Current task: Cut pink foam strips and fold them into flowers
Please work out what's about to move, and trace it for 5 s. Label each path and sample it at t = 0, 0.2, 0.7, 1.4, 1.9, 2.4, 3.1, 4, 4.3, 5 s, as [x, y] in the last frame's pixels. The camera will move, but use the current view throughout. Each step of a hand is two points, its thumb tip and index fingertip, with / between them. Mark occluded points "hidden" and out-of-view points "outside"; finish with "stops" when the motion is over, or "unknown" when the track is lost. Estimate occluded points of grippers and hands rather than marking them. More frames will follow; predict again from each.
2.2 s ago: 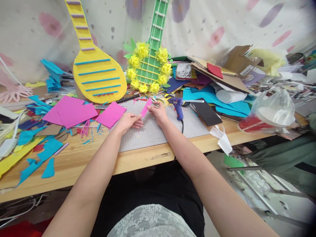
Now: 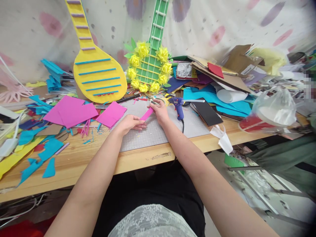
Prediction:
narrow pink foam strip: [147, 115] [147, 116] [140, 119] [139, 120] [139, 121] [139, 120] [139, 119] [142, 113] [143, 111] [144, 110]
left hand: [147, 122]/[145, 123] [149, 125]/[148, 125] [144, 112]/[145, 115] [143, 110]/[144, 114] [144, 107]/[142, 109] [142, 105]/[141, 110] [144, 106]/[142, 112] [145, 111]/[143, 116] [143, 112]/[142, 116] [143, 114]/[141, 117]
right hand: [150, 102]/[153, 101] [148, 102]/[151, 101] [144, 107]/[148, 104] [142, 110]/[148, 105] [141, 111]/[147, 105] [142, 111]/[147, 105] [143, 108]/[150, 104] [146, 106]/[154, 103] [148, 104]/[156, 102] [150, 104]/[158, 102]

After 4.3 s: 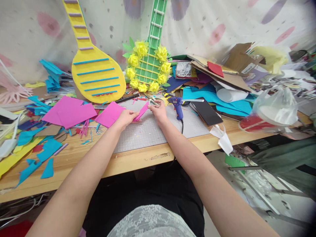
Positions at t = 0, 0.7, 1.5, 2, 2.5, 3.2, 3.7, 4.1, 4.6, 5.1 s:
narrow pink foam strip: [142, 111] [143, 110] [144, 109] [144, 103] [147, 107] [149, 109] [142, 113] [141, 109] [135, 100] [135, 102]
left hand: [142, 112]/[141, 116] [142, 114]/[140, 117] [141, 113]/[139, 118] [145, 112]/[143, 114] [147, 115]/[144, 118] [145, 116]/[144, 120] [138, 117]/[136, 121] [132, 108]/[132, 112] [129, 99]/[127, 100] [125, 97]/[125, 100]
right hand: [146, 104]/[155, 102] [149, 104]/[157, 102] [149, 103]/[158, 102] [146, 102]/[148, 98] unknown

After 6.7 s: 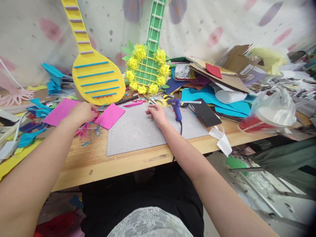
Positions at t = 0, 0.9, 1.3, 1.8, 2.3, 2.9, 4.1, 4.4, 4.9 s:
pink foam rectangle: [110, 117] [110, 115] [99, 106] [135, 119] [138, 114] [138, 119] stops
left hand: [99, 116]/[96, 114] [112, 111]/[110, 113] [98, 100]/[97, 102] [137, 116]/[136, 116] [140, 125]/[136, 109] [130, 123]/[133, 122] [128, 117]/[119, 106] [127, 117]/[119, 107] [128, 117]/[130, 117]
right hand: [148, 108]/[148, 107] [148, 108]/[148, 108] [149, 108]/[148, 108] [148, 115]/[144, 99] [146, 111]/[145, 108] [149, 120]/[143, 118] [147, 116]/[147, 109] stops

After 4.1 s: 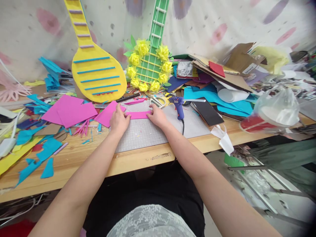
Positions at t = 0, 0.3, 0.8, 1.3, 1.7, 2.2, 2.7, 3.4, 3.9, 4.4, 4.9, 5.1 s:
left hand: [129, 115]/[120, 103] [129, 115]/[120, 104] [130, 114]/[132, 114] [138, 117]/[132, 114] [139, 118]/[132, 114] [139, 118]/[132, 114] [136, 117]/[130, 114] [135, 117]/[130, 112] [132, 116]/[132, 111] [134, 117]/[129, 111] [134, 112]/[129, 109] [131, 116]/[129, 110]
right hand: [149, 114]/[149, 107] [149, 114]/[148, 108] [149, 114]/[148, 108] [148, 114]/[148, 108] [141, 115]/[141, 104] [151, 110]/[148, 104] [141, 114]/[139, 112] [144, 113]/[139, 109] [143, 114]/[139, 110] [140, 114]/[136, 108] [144, 113]/[136, 107] [144, 114]/[136, 111]

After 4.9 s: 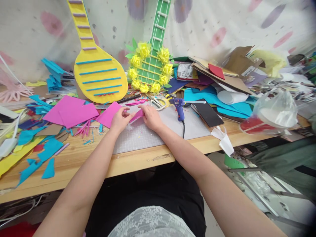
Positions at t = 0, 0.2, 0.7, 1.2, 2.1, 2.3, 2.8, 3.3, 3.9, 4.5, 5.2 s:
pink foam rectangle: [136, 117] [136, 116] [137, 111] [139, 111] [139, 111] [139, 110] [140, 111] [139, 111] [142, 113] [136, 111] [137, 110]
left hand: [135, 113]/[130, 110] [132, 117]/[130, 111] [132, 118]/[129, 109] [133, 120]/[135, 120] [136, 119]/[135, 119] [137, 119]/[138, 118] [140, 120]/[137, 118] [138, 119]/[137, 118] [138, 113]/[135, 106] [135, 119]/[134, 110] [141, 119]/[140, 120]
right hand: [145, 114]/[137, 108] [145, 115]/[137, 112] [140, 122]/[138, 122] [141, 119]/[142, 120] [140, 119]/[143, 120] [140, 119]/[142, 118] [145, 117]/[142, 113] [144, 118]/[142, 112] [149, 112]/[147, 108] [151, 116]/[143, 113] [151, 116]/[145, 110]

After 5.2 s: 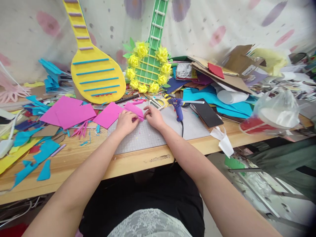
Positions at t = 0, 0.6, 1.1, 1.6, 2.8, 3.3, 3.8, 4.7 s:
left hand: [139, 119]/[138, 120] [138, 117]/[136, 119] [136, 117]/[135, 119] [136, 117]/[134, 118] [141, 118]/[136, 117] [140, 118]/[136, 117] [130, 120]/[135, 117] [131, 118]/[137, 113]
right hand: [149, 116]/[143, 110] [141, 118]/[142, 112] [143, 118]/[141, 113] [143, 117]/[141, 113] [148, 117]/[139, 112] [143, 117]/[138, 113] stops

